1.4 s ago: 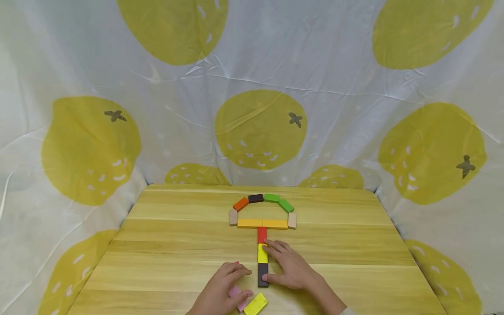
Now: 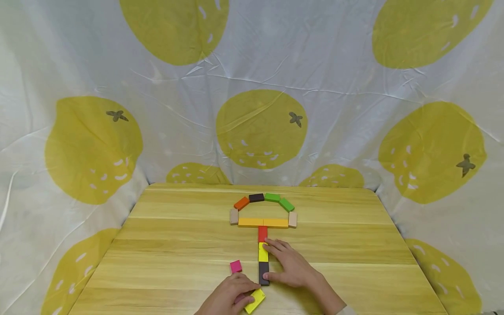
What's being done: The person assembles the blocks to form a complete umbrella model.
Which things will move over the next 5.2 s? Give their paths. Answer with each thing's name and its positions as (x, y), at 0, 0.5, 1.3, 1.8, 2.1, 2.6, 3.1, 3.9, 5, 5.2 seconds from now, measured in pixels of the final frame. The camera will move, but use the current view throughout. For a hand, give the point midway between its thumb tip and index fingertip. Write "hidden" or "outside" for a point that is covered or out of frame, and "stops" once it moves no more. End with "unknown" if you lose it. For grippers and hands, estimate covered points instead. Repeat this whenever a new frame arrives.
left hand: (253, 295) (253, 293) (254, 293) (255, 293) (255, 293) (238, 284) (233, 288) (231, 292) stops

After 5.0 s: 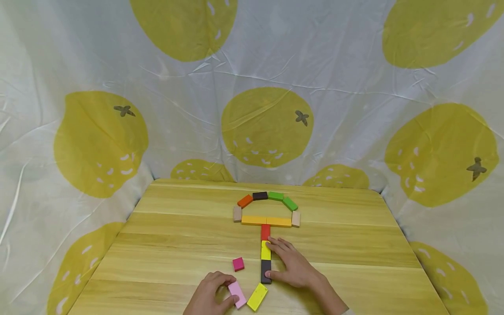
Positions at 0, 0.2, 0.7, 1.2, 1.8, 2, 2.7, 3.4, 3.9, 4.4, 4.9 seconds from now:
small magenta square block: (239, 264) (239, 264) (239, 264) (239, 264) (239, 264) (239, 264) (235, 266) (234, 272) stops
left hand: (234, 292) (235, 291) (234, 291) (235, 290) (228, 269) (229, 262) (231, 263) (229, 269) stops

